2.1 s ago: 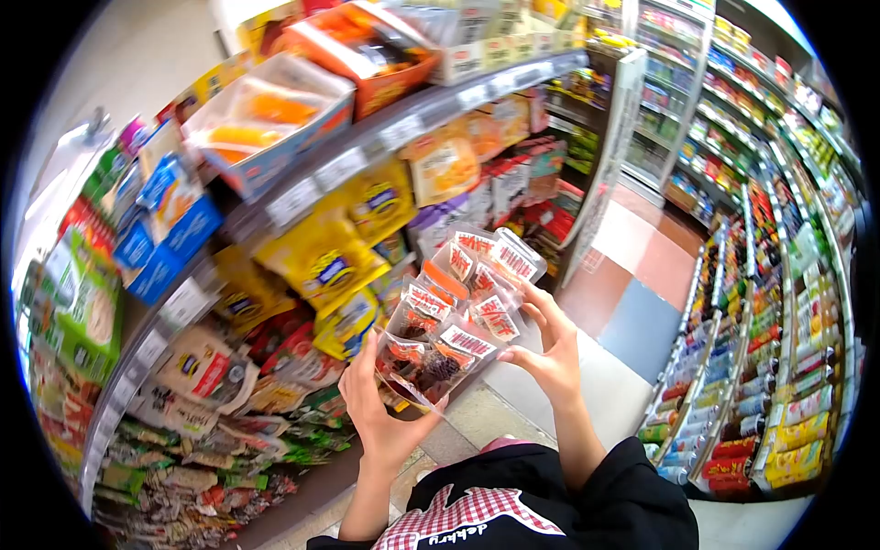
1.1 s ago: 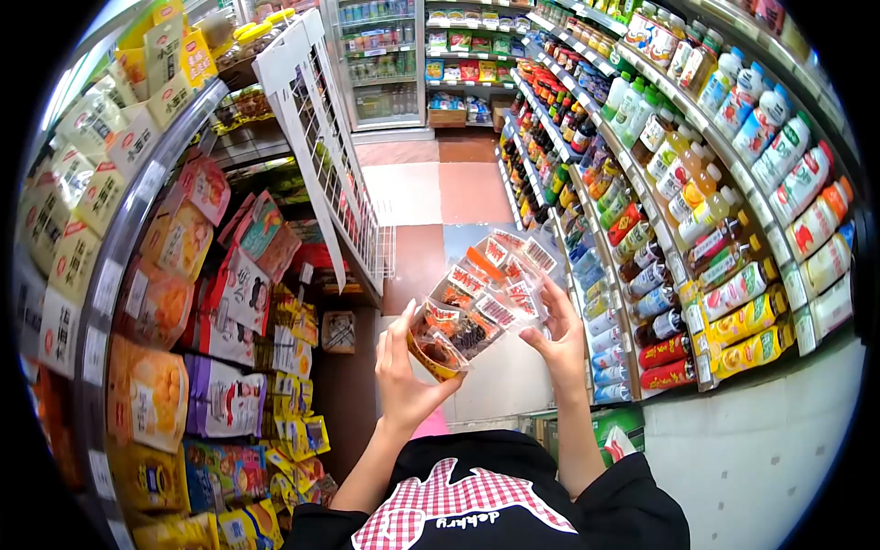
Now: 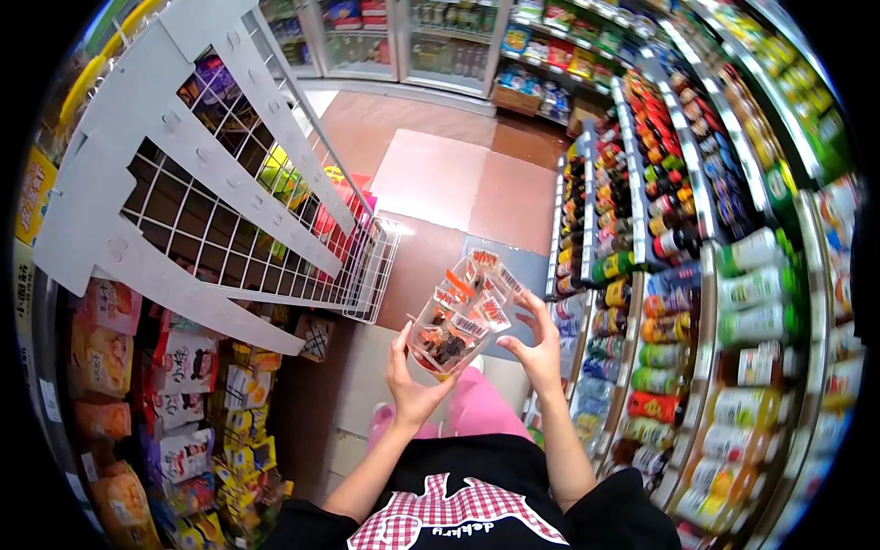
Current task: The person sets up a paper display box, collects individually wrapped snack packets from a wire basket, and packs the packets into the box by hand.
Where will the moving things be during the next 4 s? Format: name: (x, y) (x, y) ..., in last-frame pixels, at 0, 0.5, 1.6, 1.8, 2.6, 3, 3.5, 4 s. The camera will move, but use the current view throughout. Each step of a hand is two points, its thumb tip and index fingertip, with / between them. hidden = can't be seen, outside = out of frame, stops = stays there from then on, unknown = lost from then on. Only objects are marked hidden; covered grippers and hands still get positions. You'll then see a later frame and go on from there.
yellow paper display box: (457, 324) (407, 306) (376, 274) (374, 260) (416, 251) (426, 292) (442, 295) (468, 292)
left hand: (457, 369)/(408, 324) (409, 327)/(379, 314) (358, 288)/(376, 292) (352, 283)/(378, 286) (365, 306)/(364, 310) (388, 310)/(396, 314) (423, 299)/(421, 302) (449, 300)/(448, 304)
right hand: (492, 341)/(520, 289) (424, 295)/(428, 271) (377, 254)/(403, 251) (376, 242)/(402, 239) (438, 240)/(435, 244) (450, 295)/(444, 286) (461, 299)/(459, 297) (485, 293)/(477, 294)

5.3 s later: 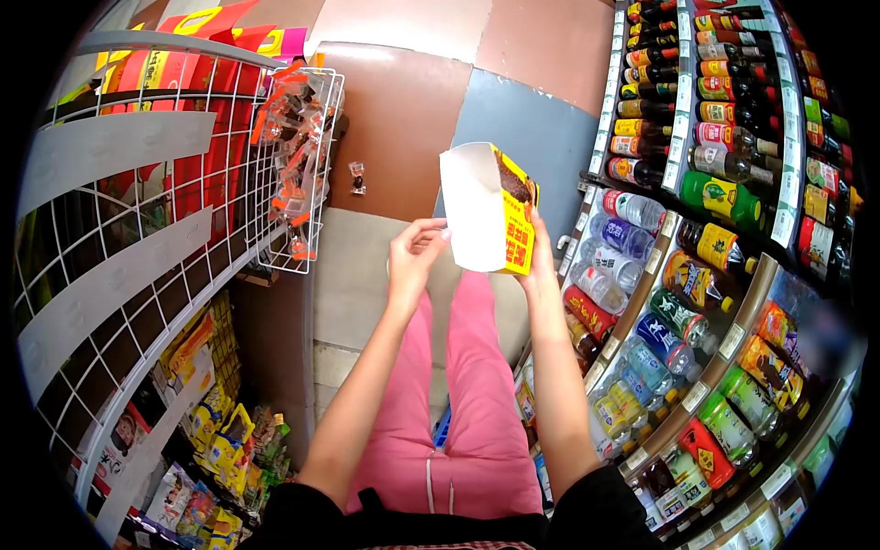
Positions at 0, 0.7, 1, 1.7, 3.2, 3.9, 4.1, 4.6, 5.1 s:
yellow paper display box: (488, 209) (459, 214) (478, 198) (441, 138) (440, 159) stops
clear and orange snack packet: hidden hidden hidden hidden (307, 178) (413, 118) (438, 142) (434, 147) (431, 153)
left hand: (445, 232)/(443, 221) (439, 243)/(437, 238) (454, 220)/(453, 216) (427, 148)/(424, 144) (379, 208)/(363, 201) (386, 153)/(409, 147) (408, 159)/(415, 157) (414, 162)/(415, 163) (410, 169)/(412, 170)
right hand: (531, 208)/(507, 203) (485, 244)/(489, 211) (561, 201)/(561, 188) (457, 147)/(460, 145) (313, 166)/(305, 168) (434, 97)/(436, 93) (451, 119)/(455, 116) (448, 130)/(450, 128) (460, 147)/(457, 149)

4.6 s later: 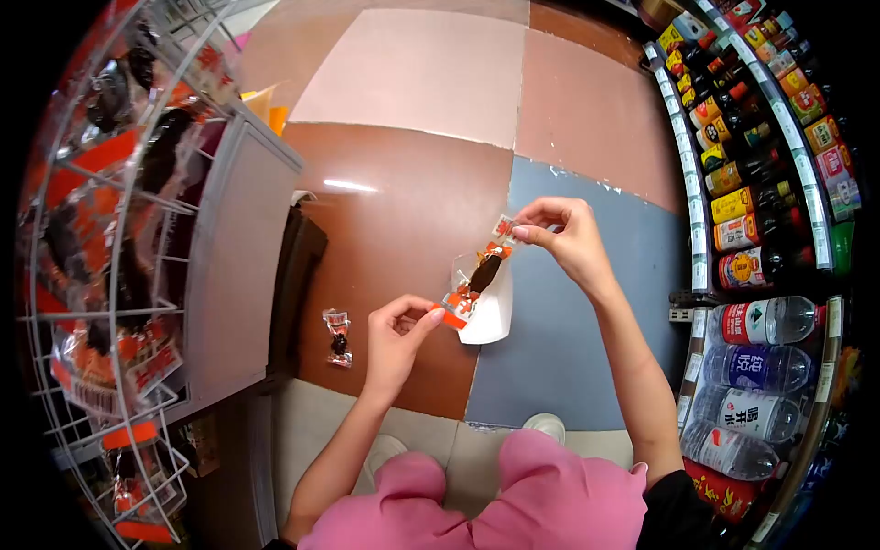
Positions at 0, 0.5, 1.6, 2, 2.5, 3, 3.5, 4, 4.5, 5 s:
yellow paper display box: (485, 305) (485, 305) (485, 305) (485, 305) (481, 297) (461, 315) (444, 307) (440, 301) (433, 296) (427, 293)
clear and orange snack packet: (483, 272) (478, 286) (498, 274) (496, 287) (475, 276) (472, 294) (453, 315) (456, 302) (449, 298) (448, 299)
left hand: (438, 310)/(440, 312) (431, 327)/(434, 329) (456, 318)/(447, 328) (470, 319)/(466, 319) (461, 334)/(450, 334) (423, 319)/(420, 319) (443, 287)/(430, 272) (438, 334)/(446, 275) (448, 352)/(437, 307) (391, 344)/(373, 331)
right hand: (512, 230)/(515, 228) (541, 268)/(540, 273) (532, 240)/(532, 240) (527, 244)/(525, 245) (501, 255)/(499, 255) (499, 265)/(502, 263) (484, 319)/(488, 320) (488, 313)/(491, 314) (478, 313)/(479, 318) (487, 282)/(500, 284)

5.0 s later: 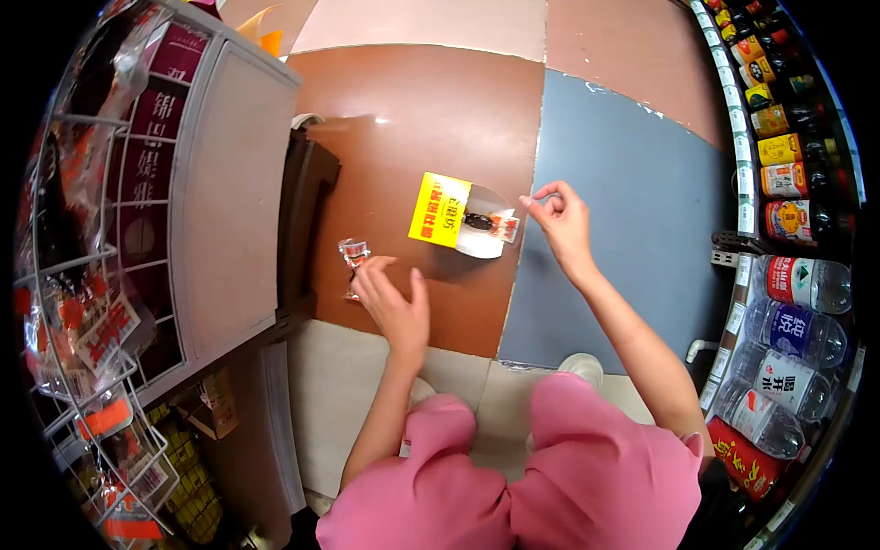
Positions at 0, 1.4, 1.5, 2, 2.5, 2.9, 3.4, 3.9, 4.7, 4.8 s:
clear and orange snack packet: (357, 267) (463, 259) (463, 258) (473, 265) (560, 220) (503, 231) (476, 226) (480, 226) hidden hidden
left hand: (413, 274)/(393, 260) (405, 272)/(393, 245) (404, 262)/(405, 251) (408, 266)/(412, 260) (438, 265)/(426, 237) (442, 270)/(432, 240) (455, 275)/(446, 244) unknown
right hand: (524, 201)/(538, 204) (510, 234)/(504, 218) (515, 239)/(509, 226) (523, 252)/(523, 254) (607, 234)/(601, 223) (540, 248)/(536, 236) (506, 252)/(506, 238) (513, 241)/(528, 229) unknown

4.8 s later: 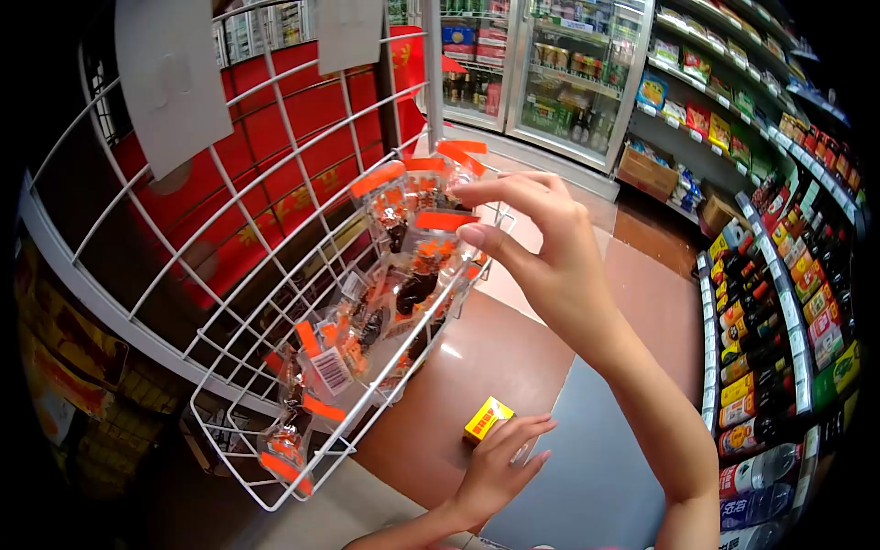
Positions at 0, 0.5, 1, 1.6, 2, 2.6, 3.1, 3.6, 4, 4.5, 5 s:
clear and orange snack packet: (424, 275) (501, 184) (592, 393) (534, 456) (517, 440) (552, 439) (500, 441) (497, 441) (500, 441) (513, 433) (513, 433)
left hand: (548, 452)/(553, 421) (538, 444)/(541, 417) (517, 416)/(520, 400) (521, 432)/(518, 433) (490, 426)/(488, 426) (496, 435)/(489, 419) (491, 441)/(488, 421) (496, 445)/(492, 423) (497, 447)/(490, 424) (518, 445)/(513, 413) (534, 431)/(526, 393)
right hand: (465, 234)/(468, 198) (598, 143)/(591, 133) (619, 360)/(621, 348) (549, 435)/(542, 431) (555, 455)/(547, 453) (580, 452)/(577, 449) (518, 458)/(520, 454) (513, 461)/(517, 460) (515, 459)/(535, 456) (552, 422)/(563, 417) (537, 220)/(546, 194)

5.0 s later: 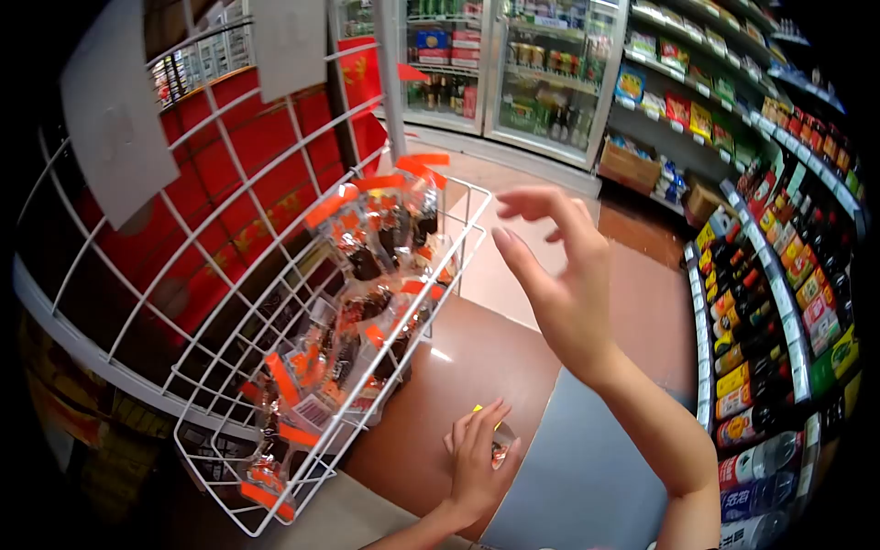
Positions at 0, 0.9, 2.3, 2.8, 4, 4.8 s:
pair of clear and orange snack packets: (417, 213) (393, 200) (533, 412) (543, 418) (543, 429) (527, 465)
left hand: (519, 444)/(507, 406) (512, 447)/(499, 411) (521, 445)/(518, 428) (522, 450)/(526, 429) (517, 448)/(518, 442) (500, 468)/(495, 463)
right hand: (499, 236)/(509, 207) (438, 129)/(447, 126) (537, 461)/(533, 455) (541, 430)/(547, 430) (551, 438)/(552, 439) (560, 459)/(556, 453)

